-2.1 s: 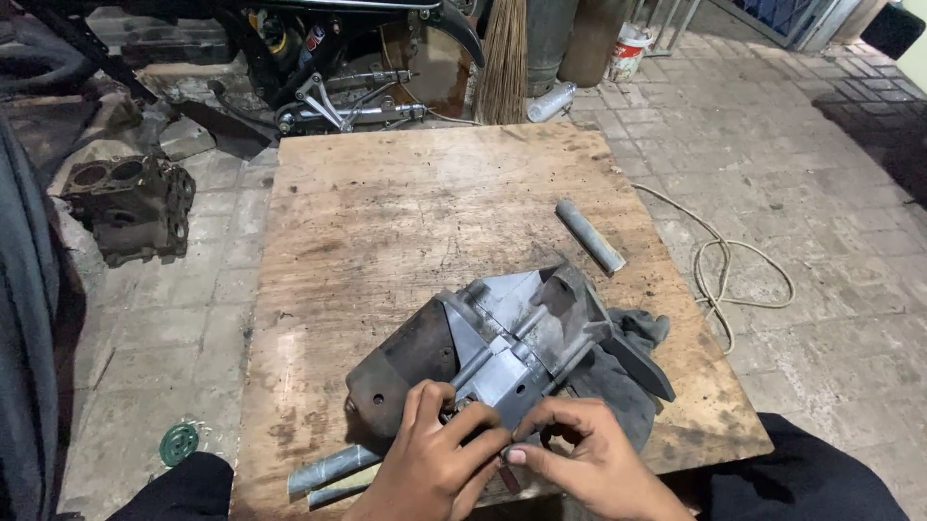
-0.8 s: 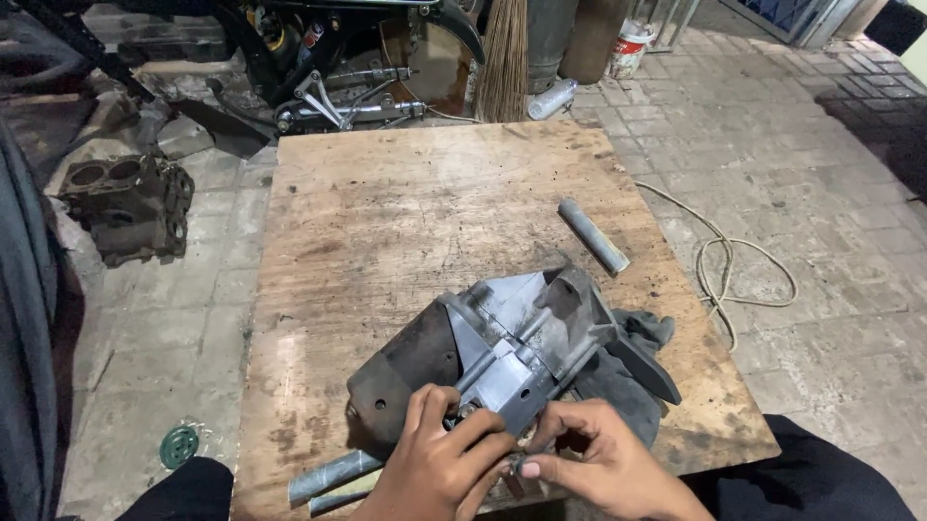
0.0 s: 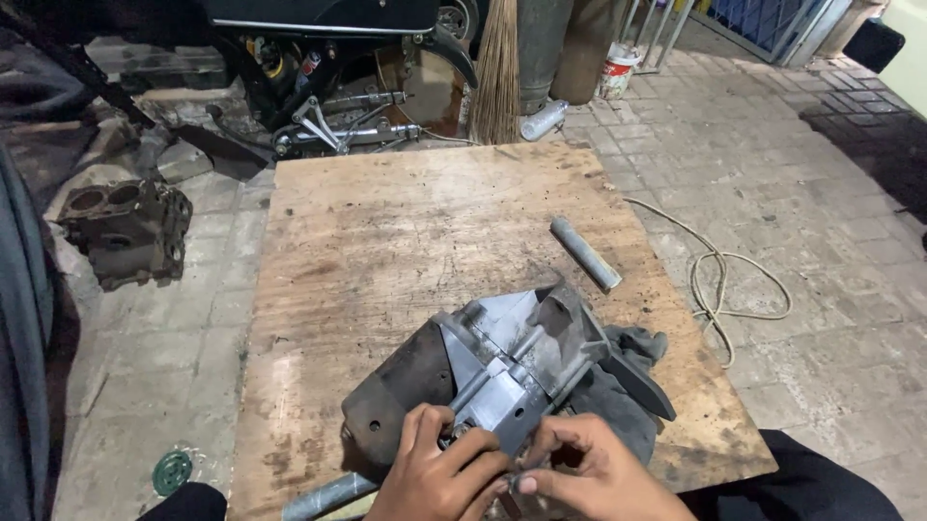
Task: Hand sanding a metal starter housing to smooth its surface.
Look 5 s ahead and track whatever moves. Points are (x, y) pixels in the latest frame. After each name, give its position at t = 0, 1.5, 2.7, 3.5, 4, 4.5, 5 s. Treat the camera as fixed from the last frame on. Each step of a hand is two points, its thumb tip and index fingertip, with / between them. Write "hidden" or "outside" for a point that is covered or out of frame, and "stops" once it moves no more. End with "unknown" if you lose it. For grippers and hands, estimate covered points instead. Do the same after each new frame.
small piece of sandpaper: (514, 479) (514, 481) (514, 485) (524, 469) (532, 457) (513, 498) (520, 466)
right hand: (515, 468)/(544, 476) (514, 476)/(539, 476) (514, 478)/(536, 483) (527, 478)/(533, 482) (533, 461)/(543, 465) (522, 490)/(532, 494) (524, 469)/(531, 468)

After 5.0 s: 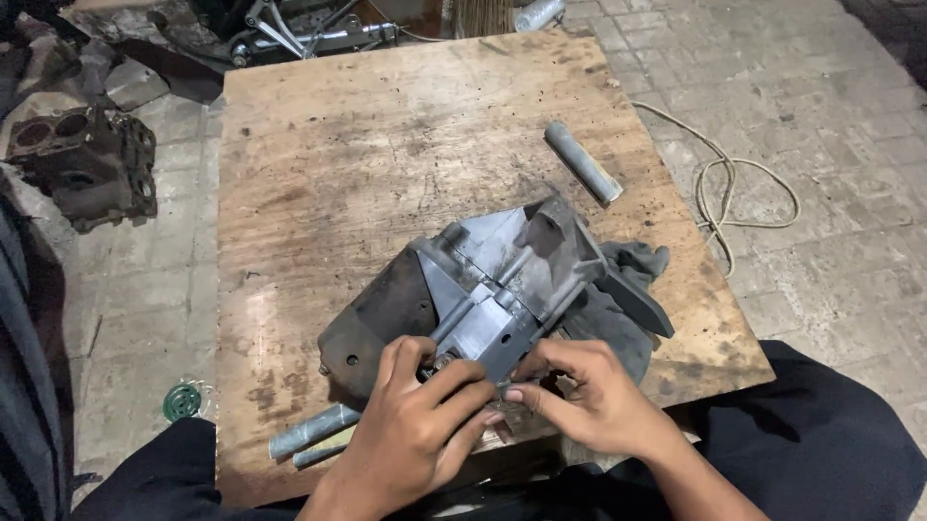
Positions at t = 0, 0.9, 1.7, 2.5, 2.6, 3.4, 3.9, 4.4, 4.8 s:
small piece of sandpaper: (503, 389) (535, 336) (536, 319) (535, 317) (534, 317) (534, 318) (531, 312) (491, 321) (491, 319)
left hand: (500, 413)/(491, 393) (499, 406)/(490, 386) (460, 362)/(409, 288) (465, 361)/(397, 282) (464, 362)/(396, 284) (464, 361)/(396, 283) (463, 360)/(397, 281) (465, 363)/(395, 280) (482, 383)/(396, 280)
right hand: (507, 392)/(514, 391) (536, 349)/(536, 334) (541, 324)/(546, 310) (539, 328)/(541, 313) (537, 328)/(542, 312) (537, 330)/(543, 311) (531, 332)/(537, 303) (498, 343)/(502, 320) (498, 349)/(487, 329)

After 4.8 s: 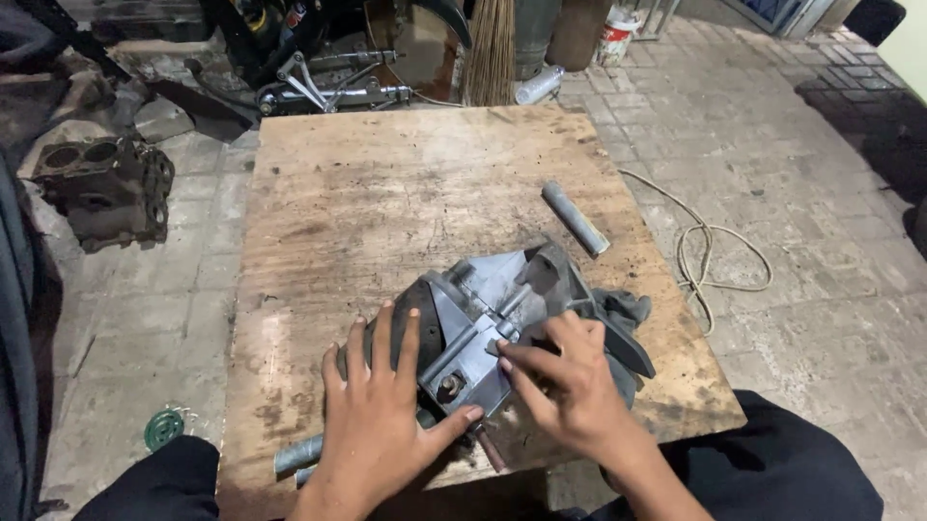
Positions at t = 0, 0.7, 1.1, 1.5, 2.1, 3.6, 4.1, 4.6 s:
small piece of sandpaper: (494, 349) (467, 377) (470, 374) (471, 341) (483, 339) (476, 348) (480, 336) (470, 356)
left hand: (481, 410)/(411, 309) (482, 405)/(417, 302) (429, 429)/(414, 303) (417, 409)/(411, 284) (412, 409)/(411, 285) (413, 409)/(408, 285) (414, 410)/(411, 286) (410, 412)/(413, 292)
right hand: (499, 376)/(490, 358) (502, 384)/(475, 361) (485, 379)/(467, 367) (486, 359)/(473, 345) (500, 360)/(475, 346) (500, 350)/(476, 337) (502, 350)/(480, 334) (487, 368)/(466, 351)

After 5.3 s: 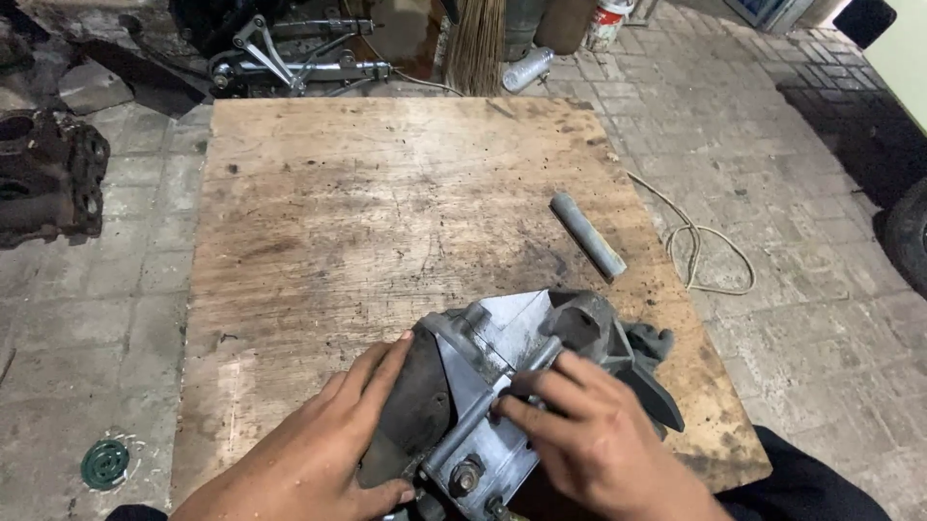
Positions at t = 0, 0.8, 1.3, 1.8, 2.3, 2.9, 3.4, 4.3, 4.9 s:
small piece of sandpaper: (495, 411) (480, 432) (482, 429) (499, 400) (458, 439) (476, 426) (486, 408) (464, 438) (478, 437)
right hand: (522, 421)/(493, 404) (506, 437)/(478, 431) (496, 427)/(489, 416) (501, 425)/(495, 408) (507, 432)/(467, 426) (504, 420)/(484, 399) (513, 425)/(476, 423) (498, 441)/(470, 422) (524, 426)/(480, 425)

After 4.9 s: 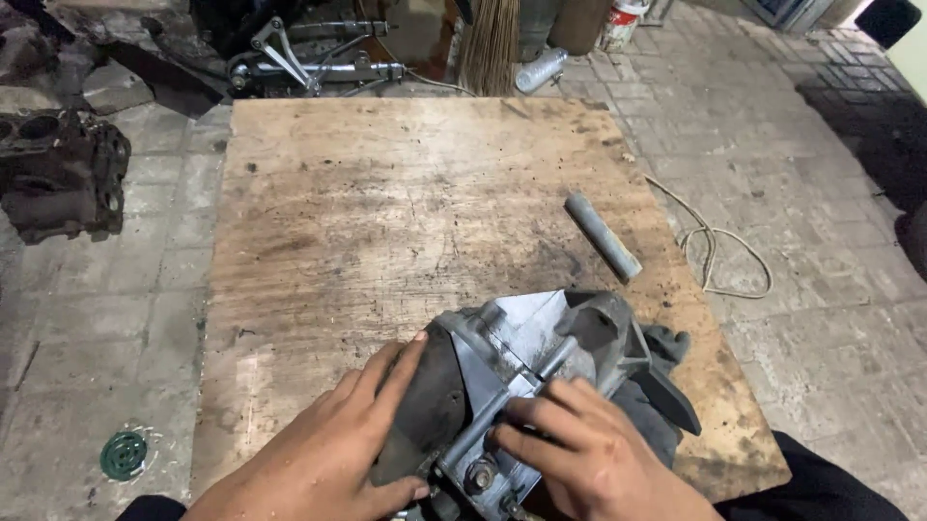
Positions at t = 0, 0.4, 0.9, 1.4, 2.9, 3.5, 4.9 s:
small piece of sandpaper: (492, 437) (504, 440) (521, 422) (506, 450) (512, 455) (510, 468) (508, 474)
right hand: (538, 427)/(494, 426) (524, 448)/(501, 426) (577, 432)/(515, 421) (525, 455)/(506, 435) (562, 457)/(504, 443) (543, 471)/(506, 465) (534, 473)/(520, 483)

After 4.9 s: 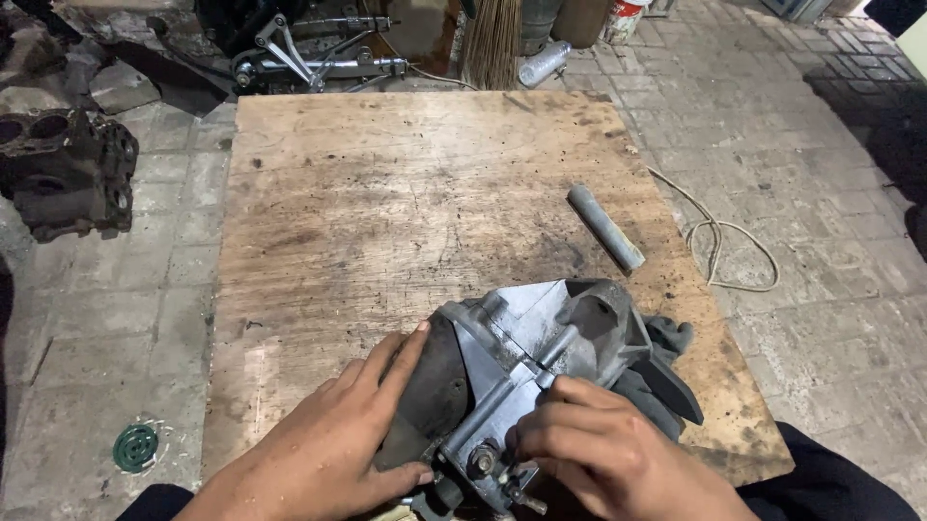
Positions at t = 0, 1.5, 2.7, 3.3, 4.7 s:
small piece of sandpaper: (508, 456) (501, 456) (505, 425) (521, 411) (529, 408)
right hand: (534, 455)/(520, 465) (520, 453)/(515, 454) (522, 428)/(521, 422) (529, 428)/(510, 424) (537, 415)/(544, 401)

